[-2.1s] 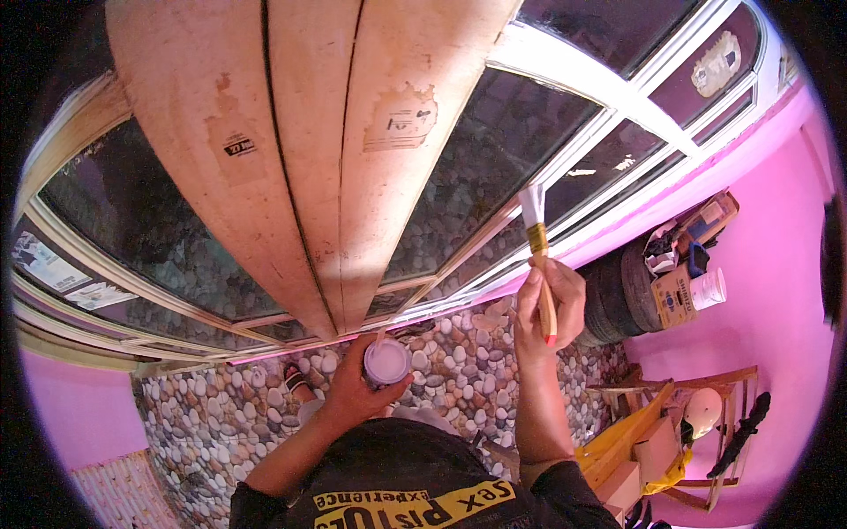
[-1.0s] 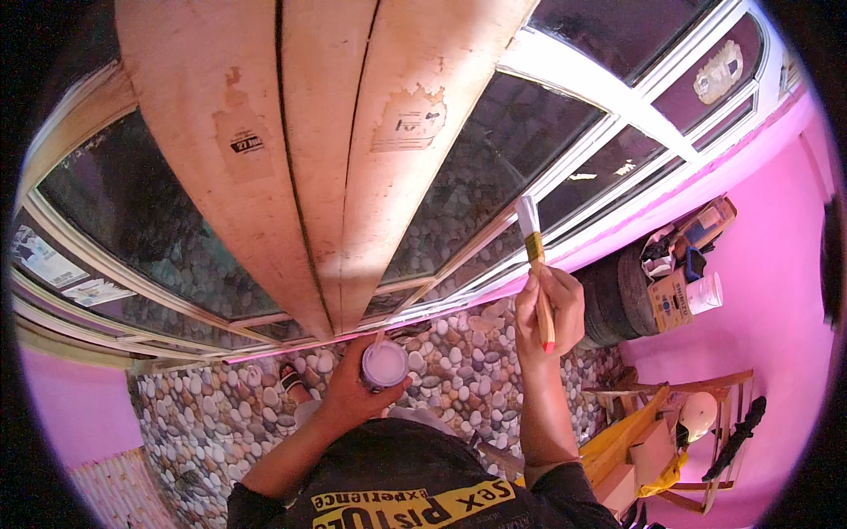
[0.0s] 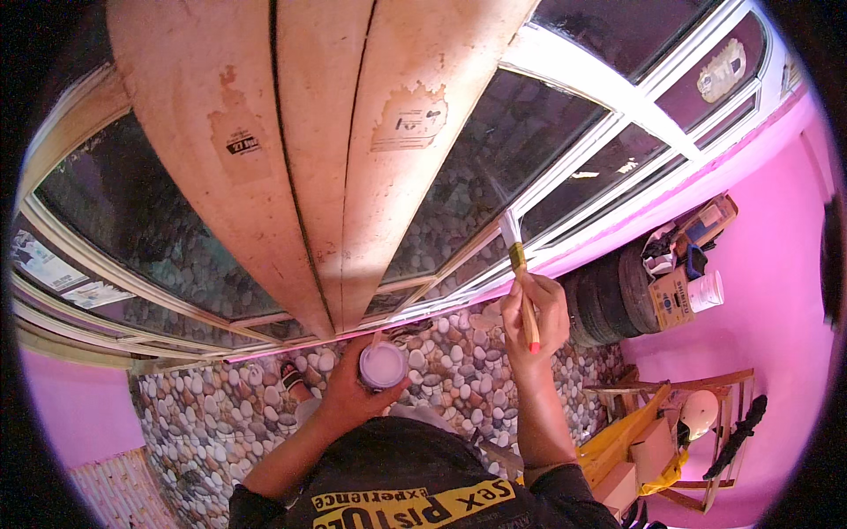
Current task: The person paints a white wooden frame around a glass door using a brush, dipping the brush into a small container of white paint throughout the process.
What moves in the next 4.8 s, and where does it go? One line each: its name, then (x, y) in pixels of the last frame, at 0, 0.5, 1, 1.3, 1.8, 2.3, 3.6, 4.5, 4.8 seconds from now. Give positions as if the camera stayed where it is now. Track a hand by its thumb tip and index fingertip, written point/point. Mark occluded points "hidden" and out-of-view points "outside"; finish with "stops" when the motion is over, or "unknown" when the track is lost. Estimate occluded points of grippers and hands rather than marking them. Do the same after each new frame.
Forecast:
wooden-handled paintbrush: (521, 276) (507, 284) (497, 288) (515, 279) (507, 288) (504, 290) (482, 297) (481, 299) (502, 285)
right hand: (517, 281)/(528, 273) (502, 294)/(512, 284) (491, 297)/(502, 289) (509, 288)/(522, 280) (498, 297)/(511, 289) (496, 298)/(510, 290) (475, 304)/(485, 296) (477, 304)/(485, 297) (495, 289)/(505, 281)

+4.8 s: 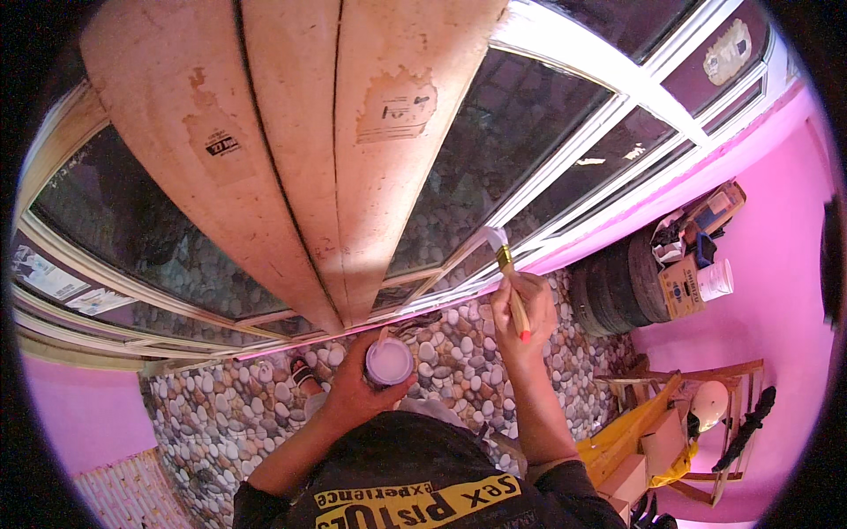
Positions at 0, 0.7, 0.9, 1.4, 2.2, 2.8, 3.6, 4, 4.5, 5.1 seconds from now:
wooden-handled paintbrush: (510, 278) (515, 272) (522, 271) (571, 248) (601, 224) (505, 354) (463, 349) (484, 327) (507, 314) (510, 293)
small can of white paint: (389, 362) (385, 361) (385, 361) (388, 361) (388, 364) (395, 352) (409, 339) (411, 333) (409, 336) (398, 358)
left hand: (410, 382)/(384, 333) (408, 382)/(382, 333) (408, 381)/(381, 333) (412, 381)/(386, 331) (412, 383)/(386, 336) (417, 374)/(390, 326) (429, 363)/(403, 308) (433, 355)/(406, 303) (429, 355)/(403, 310) (423, 376)/(396, 331)
right hand: (502, 282)/(512, 273) (510, 276)/(521, 268) (515, 274)/(528, 267) (564, 249)/(579, 248) (590, 230)/(613, 231) (511, 361)/(520, 352) (462, 357)/(470, 349) (496, 320)/(500, 321) (524, 317)/(519, 311) (512, 303)/(520, 295)

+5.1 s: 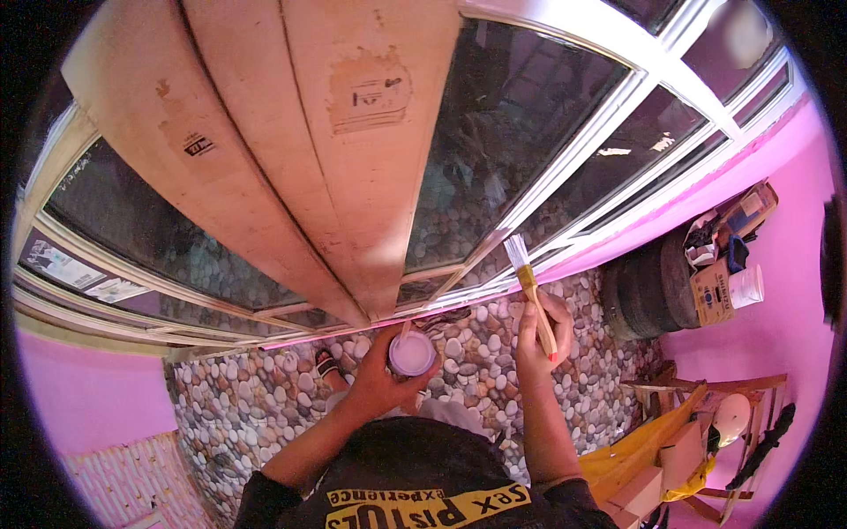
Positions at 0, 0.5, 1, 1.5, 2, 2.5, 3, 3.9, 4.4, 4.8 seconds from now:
wooden-handled paintbrush: (531, 292) (524, 300) (506, 296) (510, 286) (501, 280) (498, 282) (494, 284) (486, 286) (483, 288) (480, 289)
small can of white paint: (412, 354) (401, 371) (349, 383) (323, 383) (312, 380) (309, 376) stops
left hand: (435, 374)/(411, 327) (422, 395)/(400, 342) (367, 409)/(360, 357) (337, 409)/(335, 362) (325, 404)/(326, 361) (321, 401)/(322, 355) stops
right hand: (532, 304)/(541, 295) (522, 310)/(532, 299) (501, 307)/(512, 301) (499, 294)/(515, 291) (497, 288)/(509, 284) (487, 288)/(501, 288) (485, 289)/(496, 291) (480, 291)/(491, 290) (476, 295)/(488, 292) (473, 295)/(484, 294)

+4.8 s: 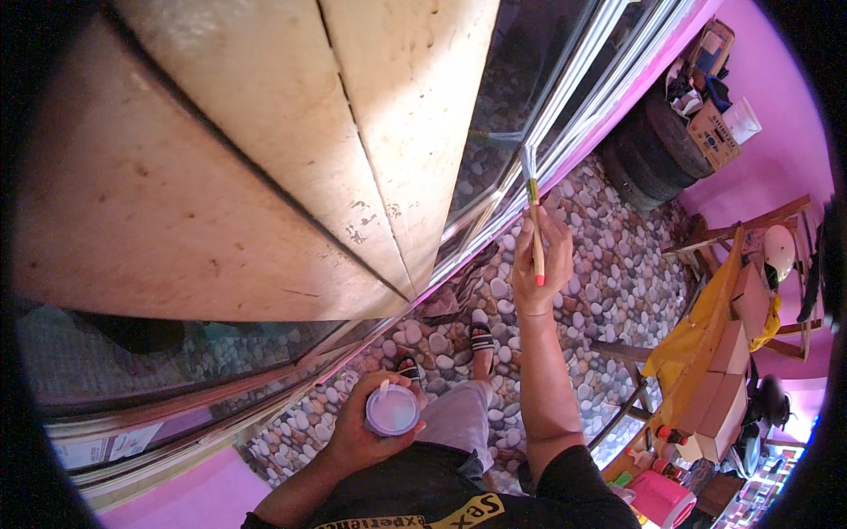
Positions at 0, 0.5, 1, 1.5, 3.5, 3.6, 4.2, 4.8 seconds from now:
wooden-handled paintbrush: (533, 210) (529, 215) (526, 218) (522, 223) (519, 236) (517, 235) (521, 230) (527, 224)
right hand: (528, 220)/(542, 213) (525, 225)/(538, 217) (521, 228)/(534, 219) (517, 234)/(529, 222) (519, 243)/(528, 230) (518, 242)/(527, 230) (520, 237)/(526, 225) (526, 233)/(532, 220)

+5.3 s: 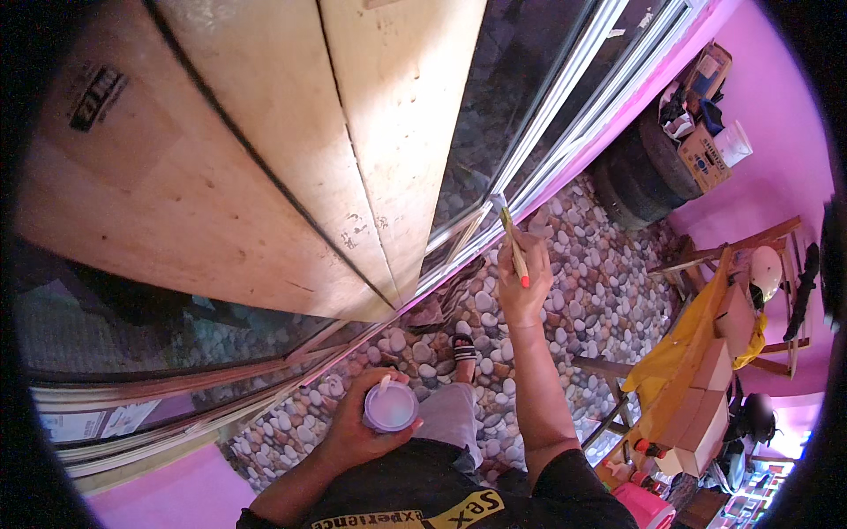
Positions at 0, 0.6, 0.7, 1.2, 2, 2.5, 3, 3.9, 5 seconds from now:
wooden-handled paintbrush: (511, 235) (577, 271) (570, 317) (488, 406) (512, 392) (537, 358) (546, 337) (513, 235) (529, 234)
small can of white paint: (390, 407) (408, 383) (414, 373) (432, 363) (442, 362) (453, 360) (459, 351) (403, 368) (402, 372)
left hand: (417, 424)/(394, 376) (433, 404)/(409, 352) (439, 397)/(414, 342) (455, 389)/(432, 330) (464, 385)/(442, 332) (472, 380)/(455, 328) (481, 375)/(458, 318) (434, 387)/(400, 337) (433, 394)/(395, 338)
right hand: (509, 242)/(518, 229) (585, 281)/(587, 270) (579, 333)/(581, 316) (487, 424)/(496, 401) (511, 402)/(515, 389) (559, 349)/(553, 348) (572, 328)/(559, 333) (515, 243)/(518, 230) (528, 239)/(533, 228)

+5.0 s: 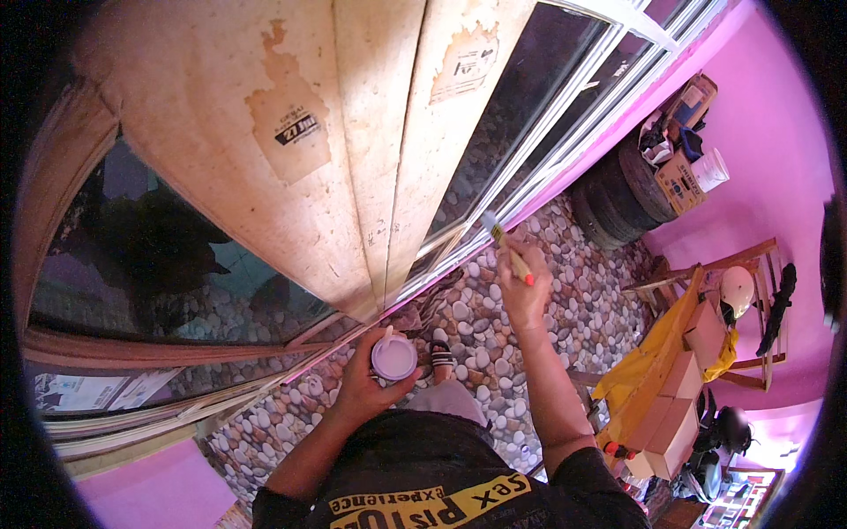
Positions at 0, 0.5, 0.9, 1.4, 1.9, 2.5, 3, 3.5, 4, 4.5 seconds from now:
wooden-handled paintbrush: (506, 246) (493, 241) (495, 249) (516, 219) (552, 191) (607, 141) (674, 89) (612, 208) (518, 268) (490, 255)
left hand: (419, 379)/(388, 329) (417, 379)/(385, 329) (416, 375)/(389, 330) (415, 378)/(389, 332) (420, 378)/(394, 333) (422, 381)/(397, 336) (424, 385)/(401, 342) (416, 390)/(390, 345) (414, 387)/(386, 347) (431, 379)/(398, 340)
right hand: (504, 250)/(509, 241) (491, 242)/(495, 234) (495, 253)/(499, 244) (516, 223)/(520, 213) (552, 191)/(558, 183) (609, 145)/(617, 135) (672, 89)/(677, 83) (619, 219)/(620, 204) (519, 269)/(520, 262) (489, 256)/(488, 251)

